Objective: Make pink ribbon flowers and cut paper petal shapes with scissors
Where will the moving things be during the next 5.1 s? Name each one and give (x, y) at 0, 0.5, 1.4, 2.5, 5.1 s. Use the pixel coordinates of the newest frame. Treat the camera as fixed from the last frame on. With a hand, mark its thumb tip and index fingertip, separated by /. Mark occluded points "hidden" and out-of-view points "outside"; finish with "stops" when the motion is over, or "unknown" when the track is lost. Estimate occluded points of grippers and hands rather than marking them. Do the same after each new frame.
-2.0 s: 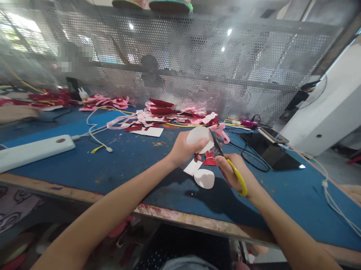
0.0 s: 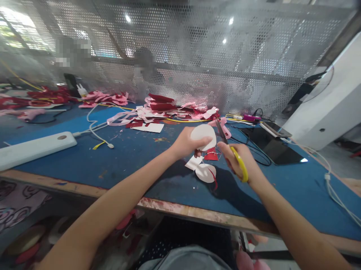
scissors with yellow and red handles: (231, 150) hidden hidden (267, 162) (267, 162)
smaller white paper petal: (203, 137) (185, 140) (181, 138) stops
notched red and white paper scrap: (211, 154) (211, 154) (211, 150) (209, 147) (198, 139)
thin red paper trimming: (214, 181) (214, 181) (215, 150) hidden hidden
left hand: (214, 138)/(209, 140) (190, 136)/(189, 129) (211, 159)/(208, 160) (211, 155)/(213, 151) unknown

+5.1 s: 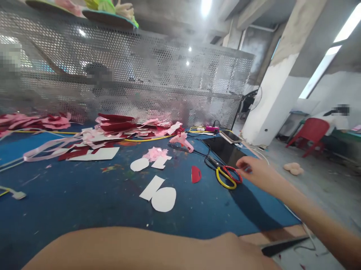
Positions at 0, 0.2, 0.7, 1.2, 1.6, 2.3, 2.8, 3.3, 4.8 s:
smaller white paper petal: (139, 164) (139, 164) (142, 162) (160, 168) (168, 170) hidden hidden hidden hidden
larger white paper petal: (164, 200) (164, 200) (164, 200) (177, 168) (181, 166) (175, 173) (170, 170) (171, 168) (172, 167)
right hand: (238, 171)/(237, 171) (223, 174)/(226, 177) (186, 186)/(186, 178) (168, 171)/(174, 171) (173, 166)/(176, 164) (168, 173)/(180, 169) (172, 171)/(174, 170) (177, 171)/(174, 174) (175, 167)/(180, 166)

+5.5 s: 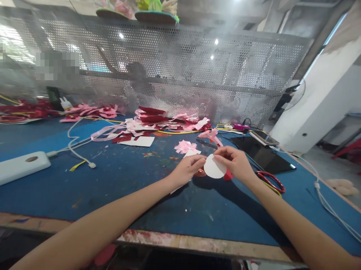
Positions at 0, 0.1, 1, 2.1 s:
smaller white paper petal: hidden hidden (224, 153) (217, 175)
larger white paper petal: (215, 167) (216, 164) hidden (203, 188)
white rectangular paper piece: (177, 189) (177, 189) (177, 189) (184, 165)
left hand: (208, 160)/(212, 162) (210, 165)/(211, 164) (197, 167)/(207, 165) (189, 167)/(182, 167)
right hand: (214, 157)/(214, 156) (215, 155)/(216, 155) (225, 147)/(227, 148) (225, 174)/(224, 168)

